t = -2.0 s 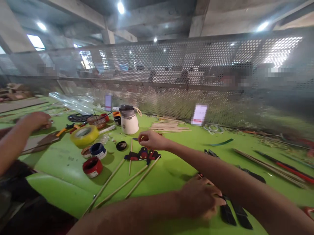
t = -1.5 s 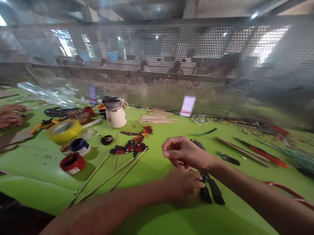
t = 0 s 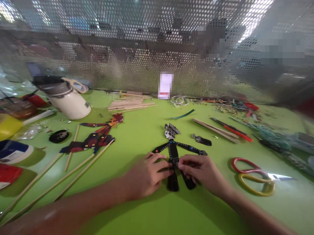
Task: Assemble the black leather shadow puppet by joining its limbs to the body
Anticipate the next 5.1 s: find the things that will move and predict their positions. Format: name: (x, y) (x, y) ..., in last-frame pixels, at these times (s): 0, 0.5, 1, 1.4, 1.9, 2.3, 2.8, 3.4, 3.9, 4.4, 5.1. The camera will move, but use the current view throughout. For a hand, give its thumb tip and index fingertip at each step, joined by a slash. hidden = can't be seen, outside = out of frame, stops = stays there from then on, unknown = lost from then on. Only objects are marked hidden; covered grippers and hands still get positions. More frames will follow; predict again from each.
black puppet leg piece: (173, 182) (173, 182) (173, 182) (173, 182) (168, 177) (169, 175) (172, 182) (167, 181) hidden hidden hidden
left hand: (162, 178)/(173, 173) (161, 177)/(173, 172) (163, 179)/(174, 173) (162, 172)/(166, 171) (167, 182)/(163, 174) (166, 178)/(171, 173) (174, 173)/(178, 169) (174, 177)/(183, 169) (171, 183)/(182, 179) (170, 185)/(181, 178) (170, 182)/(180, 179)
right hand: (178, 166)/(180, 170) (179, 166)/(178, 166) (177, 168)/(178, 168) (178, 169)/(178, 169) (175, 170)/(178, 173) (177, 172)/(179, 174) (181, 178)/(184, 176) (180, 176)/(182, 178) (179, 182)/(177, 190) (178, 180)/(179, 189) (178, 179)/(179, 185)

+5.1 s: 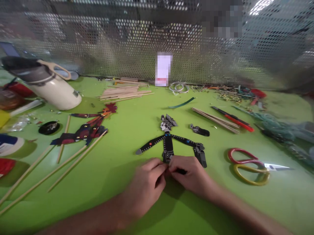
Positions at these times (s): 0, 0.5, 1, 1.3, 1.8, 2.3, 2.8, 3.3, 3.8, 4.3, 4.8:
black shadow puppet body: (168, 146) (168, 146) (168, 146) (169, 145) (171, 146) (176, 144) (175, 145) (177, 144) (178, 143) (177, 144) (175, 143)
black puppet leg piece: hidden (159, 172) (173, 179) (181, 182) (176, 181) (167, 172) (165, 171) (163, 169) (160, 167) (160, 171) (162, 173)
left hand: (163, 173)/(173, 170) (165, 171)/(173, 167) (158, 162)/(163, 160) (166, 157)/(172, 155) (164, 159)/(170, 159) (166, 159)/(170, 151) (167, 158)/(168, 153) (168, 159)/(169, 154) (167, 156)/(167, 151) (167, 158)/(169, 154) (166, 157)/(168, 156)
right hand: (171, 170)/(171, 176) (170, 174)/(172, 167) (179, 175)/(182, 169) (183, 170)/(182, 168) (175, 165)/(172, 162) (173, 163)/(175, 162) (172, 164)/(173, 160) (170, 163)/(171, 160) (168, 162)/(168, 161) stops

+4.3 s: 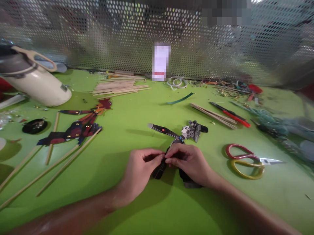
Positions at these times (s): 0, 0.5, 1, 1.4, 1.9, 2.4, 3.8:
right hand: (165, 161)/(167, 160) (165, 162)/(167, 158) (167, 161)/(167, 160) (167, 161)/(167, 162) (167, 161)/(166, 162) (167, 160)/(169, 161) (169, 157)/(172, 145)

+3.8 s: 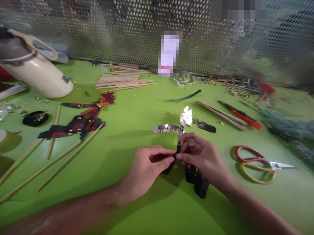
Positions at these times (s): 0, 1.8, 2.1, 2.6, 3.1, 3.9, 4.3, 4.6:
black shadow puppet body: (180, 138) (196, 156) (194, 158) (194, 158) (192, 158) (193, 155) stops
black puppet leg piece: (168, 168) hidden hidden hidden hidden hidden hidden (160, 160)
black puppet leg piece: (190, 175) hidden hidden hidden hidden hidden hidden (191, 188)
left hand: (176, 160)/(178, 152) (174, 171)/(183, 171) (175, 168)/(183, 170) (177, 168)/(184, 170) (178, 171)/(179, 166) (174, 164)/(172, 168) (173, 164)/(174, 167) (173, 159)/(177, 158)
right hand: (176, 157)/(179, 144) (188, 172)/(177, 163) (188, 167)/(175, 162) (187, 168)/(179, 165) (186, 170)/(174, 167) (180, 166)/(174, 169) (181, 165)/(178, 176) (182, 160)/(175, 152)

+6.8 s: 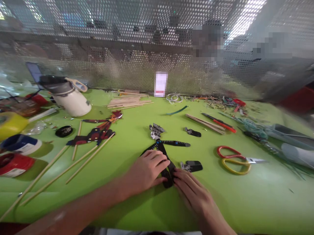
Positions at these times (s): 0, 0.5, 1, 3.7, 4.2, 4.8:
red and yellow scissors: (237, 160) (237, 160) (237, 160) hidden hidden (200, 150)

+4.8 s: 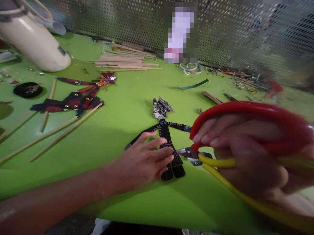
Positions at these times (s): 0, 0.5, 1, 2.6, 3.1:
right hand: (224, 133)/(216, 155) (226, 131)/(221, 151) (212, 141)/(204, 163) unknown

